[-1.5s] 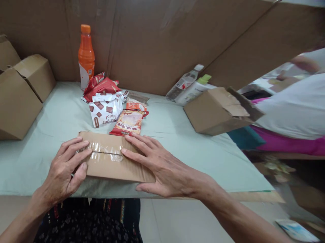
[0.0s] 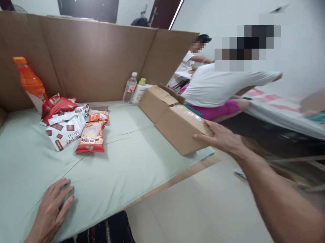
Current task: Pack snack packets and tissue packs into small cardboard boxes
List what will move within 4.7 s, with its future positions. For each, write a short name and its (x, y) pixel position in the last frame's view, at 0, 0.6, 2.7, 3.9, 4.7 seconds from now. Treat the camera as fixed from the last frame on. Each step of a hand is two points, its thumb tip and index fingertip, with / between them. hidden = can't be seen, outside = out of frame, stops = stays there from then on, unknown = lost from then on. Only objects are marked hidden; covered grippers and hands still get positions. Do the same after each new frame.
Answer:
taped cardboard box: (184, 128) (174, 136) stops
cardboard box with torn side flaps: outside outside hidden (75, 192) (71, 193)
red and yellow snack packet: (92, 136) (92, 136) (92, 136) (92, 136) (92, 118)
right hand: (192, 130)/(201, 121) (107, 141)/(109, 139) (104, 138)/(102, 137) (95, 155)/(91, 156) (90, 112)/(93, 110)

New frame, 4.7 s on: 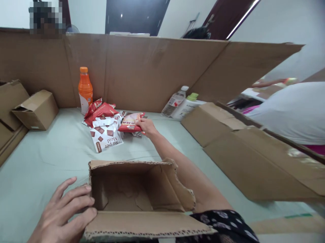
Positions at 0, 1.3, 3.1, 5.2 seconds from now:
cardboard box with torn side flaps: (140, 199) (132, 193) (145, 193) (133, 187)
red and yellow snack packet: (131, 123) (123, 187) (142, 181) (113, 179)
left hand: (78, 213)/(95, 215) (98, 215)/(113, 206) (110, 242)/(132, 203) (105, 185)/(120, 185)
right hand: (132, 116)/(134, 115) (148, 191)/(132, 192) unknown

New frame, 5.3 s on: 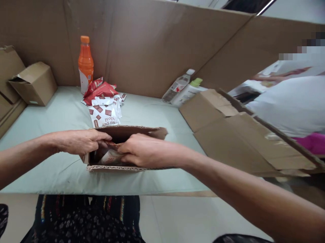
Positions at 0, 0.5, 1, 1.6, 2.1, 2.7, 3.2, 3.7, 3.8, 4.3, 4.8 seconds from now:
cardboard box with torn side flaps: (124, 150) (126, 146) (128, 144) (128, 144) (125, 146) (116, 147) (111, 147) (179, 146) (195, 134) (199, 102) (191, 107)
red and yellow snack packet: (108, 145) (118, 142) (118, 142) (118, 142) hidden hidden hidden hidden hidden hidden hidden
orange and white snack pouch: (112, 158) (130, 152) (130, 152) (130, 152) hidden hidden hidden hidden hidden hidden hidden
left hand: (96, 148)/(111, 149) (74, 157)/(91, 146) (90, 168)/(98, 151) (99, 158)/(106, 147) (96, 153)/(103, 143) (91, 150)/(102, 142) unknown
right hand: (125, 157)/(127, 165) (149, 139)/(139, 139) (149, 132)/(136, 134) (146, 137)/(137, 139) (143, 159)/(133, 140) (137, 167)/(125, 141) (136, 159)/(121, 137) (184, 162)/(176, 138) (193, 149)/(190, 129) (191, 105)/(198, 99) (193, 103)/(213, 98)

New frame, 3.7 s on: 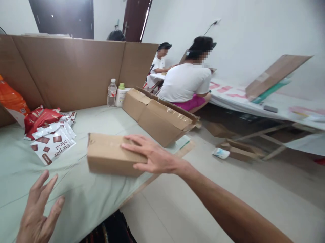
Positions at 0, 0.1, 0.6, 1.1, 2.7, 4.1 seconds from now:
cardboard box with torn side flaps: (117, 155) (125, 139) (126, 110) (127, 114) stops
small cardboard box with notched flaps: hidden hidden hidden hidden outside (48, 209)
right hand: (132, 164)/(119, 146) (136, 147)/(128, 132) (125, 111)/(128, 105) (124, 110)/(134, 102) (79, 158)/(78, 151) (60, 153)/(60, 145)

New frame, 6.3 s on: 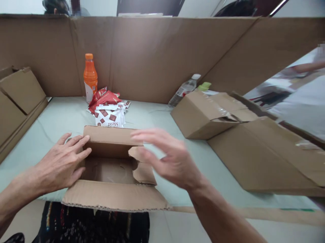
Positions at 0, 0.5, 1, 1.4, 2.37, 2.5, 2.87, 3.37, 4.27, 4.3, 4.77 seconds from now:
small cardboard box with notched flaps: (114, 169) (115, 166) (117, 161) (117, 155) (112, 169) (114, 172) (117, 169) (115, 172) (115, 161) (115, 160) (117, 173)
red snack packet: (107, 99) (107, 99) (107, 99) (102, 96) (163, 135) (161, 138) (209, 99) (117, 171) (112, 169) stops
left hand: (82, 165)/(91, 154) (87, 173)/(90, 155) (87, 183)/(94, 154) (87, 176)/(93, 154) (83, 169)/(92, 152) (85, 169)/(93, 153) (90, 172)/(94, 154) (90, 174)/(91, 141) (89, 178)/(101, 174) (89, 178)/(101, 173) (89, 174)/(96, 177)
right hand: (134, 146)/(125, 144) (153, 169)/(147, 169) (124, 105)/(126, 105) (107, 96)/(110, 95) (165, 138)/(165, 131) (161, 141)/(162, 139) (192, 122)/(194, 115) (134, 165)/(128, 175) (112, 121)/(106, 108) (111, 122)/(106, 108) (119, 121)/(122, 124)

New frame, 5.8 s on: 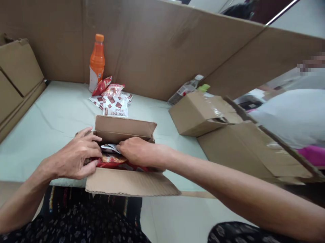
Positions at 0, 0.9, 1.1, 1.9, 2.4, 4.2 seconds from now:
small cardboard box with notched flaps: (127, 159) (138, 151) (134, 150) (123, 147) (214, 152) (222, 147)
open cardboard box: (8, 98) (8, 98) (8, 98) hidden hidden (84, 127)
red snack packet: (116, 162) (130, 162) (130, 162) hidden hidden hidden
white Super Meal packet: (112, 148) (127, 148) (127, 148) hidden hidden hidden
left hand: (95, 160)/(104, 163) (92, 209)/(104, 153) (101, 173)/(106, 148) (96, 150)/(102, 141) (115, 157)/(120, 144) (63, 132)/(70, 130)
right hand: (123, 151)/(121, 155) (153, 150)/(146, 147) (153, 128)/(148, 116) (137, 170)/(123, 147) (215, 166)/(214, 152) (132, 132)/(127, 128)

